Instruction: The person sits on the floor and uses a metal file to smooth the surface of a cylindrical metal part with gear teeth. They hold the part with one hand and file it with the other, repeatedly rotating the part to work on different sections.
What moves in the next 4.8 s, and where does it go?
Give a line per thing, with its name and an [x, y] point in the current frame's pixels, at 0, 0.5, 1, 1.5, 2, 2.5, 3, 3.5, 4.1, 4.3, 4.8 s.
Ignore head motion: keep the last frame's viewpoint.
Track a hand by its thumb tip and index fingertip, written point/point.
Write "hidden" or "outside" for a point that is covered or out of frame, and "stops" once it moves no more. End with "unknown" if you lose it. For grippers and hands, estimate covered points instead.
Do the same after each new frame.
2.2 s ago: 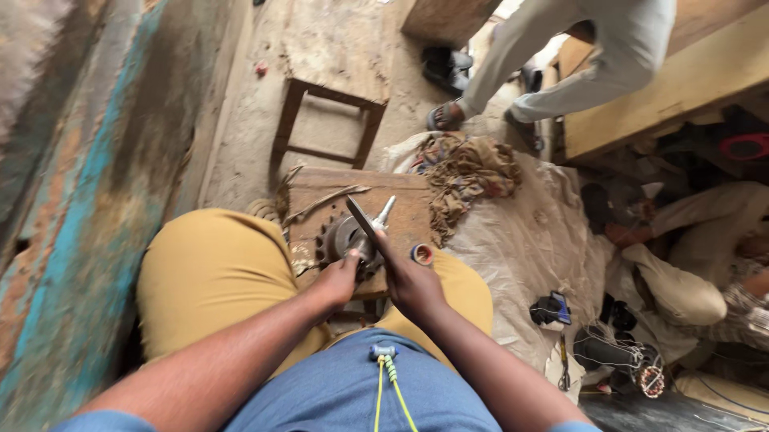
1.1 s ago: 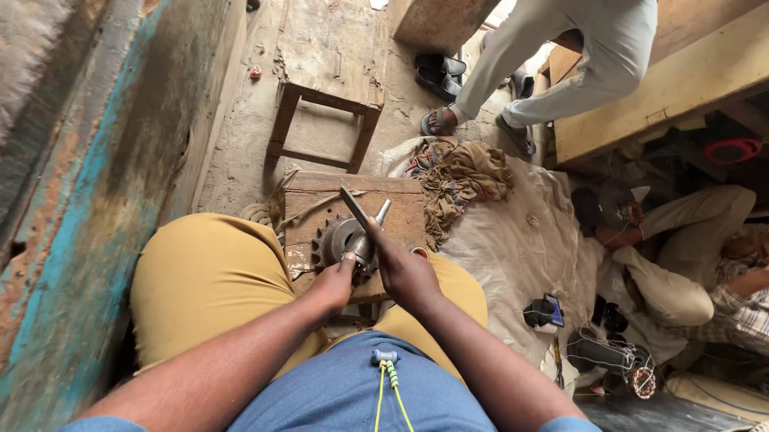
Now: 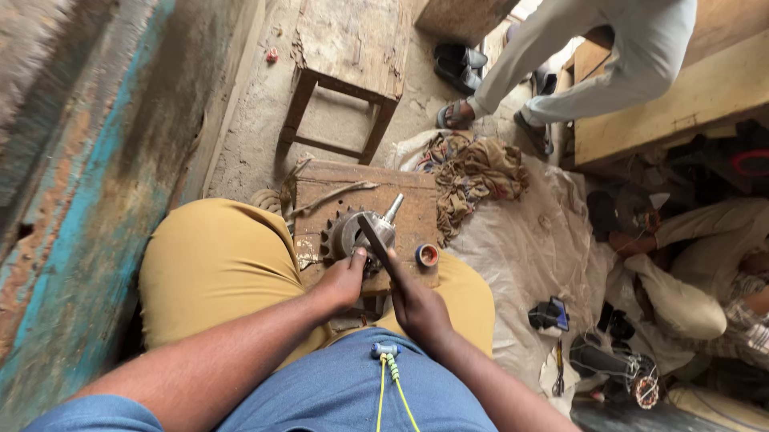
flat metal file: [376, 242] [376, 235] [400, 248] [414, 246] [400, 250] [377, 227] [373, 218] [373, 215] [384, 209] [380, 239] [373, 228]
left hand: [362, 249]/[361, 266] [363, 252]/[362, 268] [364, 250]/[365, 272] [358, 244]/[366, 278] [360, 241]/[369, 283] [361, 243]/[365, 284] [365, 244]/[367, 282] [363, 245]/[369, 282] stops
right hand: [395, 287]/[393, 247] [394, 278]/[390, 241] [415, 292]/[417, 256] [422, 288]/[429, 252] [412, 294]/[416, 256] [397, 272]/[394, 233] [397, 268]/[393, 226] [398, 263]/[391, 223] [403, 259]/[397, 218] [403, 291]/[398, 249] [398, 279]/[393, 237]

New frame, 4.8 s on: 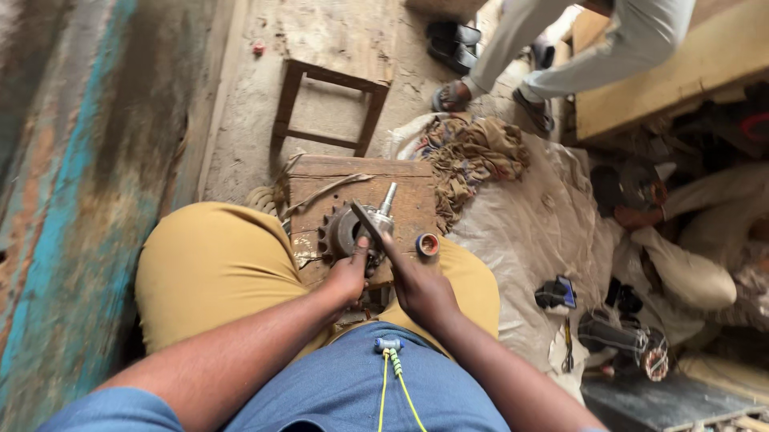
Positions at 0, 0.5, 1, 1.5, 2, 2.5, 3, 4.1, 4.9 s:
flat metal file: [369, 228] [369, 223] [370, 217] [372, 217] [376, 209] [371, 208] [369, 201] [397, 256] [374, 226]
cylindrical metal rotor with shaft: [376, 229] [374, 233] [373, 237] [373, 237] [375, 242] [367, 243] [372, 239] stops
right hand: [397, 279]/[390, 237] [394, 272]/[388, 232] [394, 266]/[387, 226] [395, 263]/[388, 225] [398, 255]/[392, 216] [395, 260]/[388, 217] [392, 255]/[385, 218] [419, 300]/[418, 262] [401, 274]/[393, 233]

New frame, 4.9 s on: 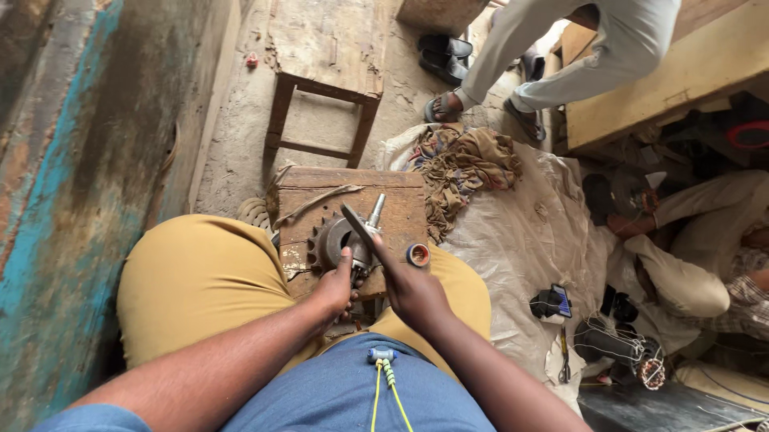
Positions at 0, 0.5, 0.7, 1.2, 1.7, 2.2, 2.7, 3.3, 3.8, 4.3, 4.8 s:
flat metal file: [361, 229] [356, 217] [357, 237] [359, 248] [357, 244] [358, 240] [360, 244] [367, 230] [361, 223] stops
right hand: [388, 276]/[380, 236] [385, 269]/[375, 226] [386, 283]/[374, 241] [389, 294]/[377, 253] [387, 287]/[374, 245] [388, 290]/[376, 249] [390, 295]/[380, 253] [393, 277]/[385, 236] [389, 276]/[381, 235] [381, 273]/[376, 234] [382, 267]/[376, 228]

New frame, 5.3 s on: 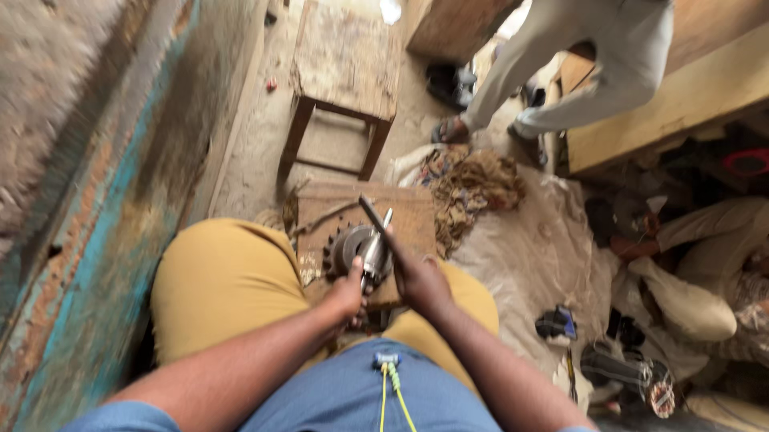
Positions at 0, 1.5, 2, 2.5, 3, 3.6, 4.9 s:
flat metal file: [376, 221] [421, 260] [395, 268] [377, 220] [376, 231] [380, 232] [383, 256]
cylindrical metal rotor with shaft: [375, 252] [374, 252] [378, 250] [376, 247] [377, 248] [381, 235] [382, 250]
right hand: [397, 267]/[389, 229] [431, 299]/[435, 263] [419, 306]/[416, 270] [403, 271]/[395, 235] [401, 276]/[394, 239] [403, 283]/[397, 247] [408, 296]/[397, 255]

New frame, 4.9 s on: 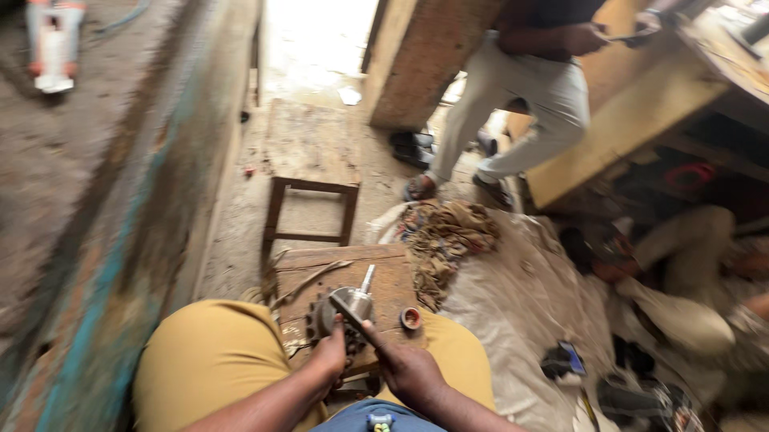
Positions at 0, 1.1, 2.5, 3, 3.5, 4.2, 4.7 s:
flat metal file: [351, 317] [343, 306] [352, 299] [383, 310] [372, 304] [353, 308] [360, 294]
right hand: [381, 354]/[364, 314] [376, 350]/[362, 312] [373, 341]/[372, 304] [396, 345]/[397, 312] [389, 338]/[388, 306] [390, 348]/[371, 309] [389, 334]/[375, 298]

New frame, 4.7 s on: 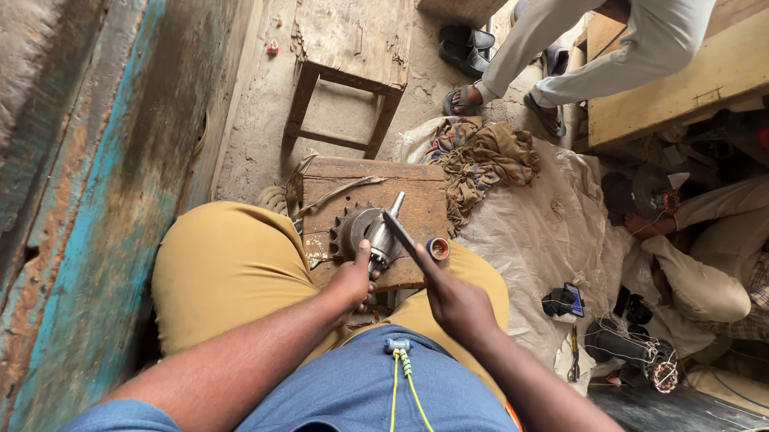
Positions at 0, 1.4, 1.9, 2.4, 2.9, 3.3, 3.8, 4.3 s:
flat metal file: [402, 236] [373, 206] [377, 223] [380, 231] [382, 226] [376, 223] [375, 205] [376, 202]
right hand: [427, 285]/[419, 244] [408, 261]/[394, 220] [407, 264]/[392, 225] [402, 265]/[393, 227] [403, 259]/[397, 222] [399, 254]/[392, 219] [398, 244]/[393, 210] [395, 238]/[394, 206]

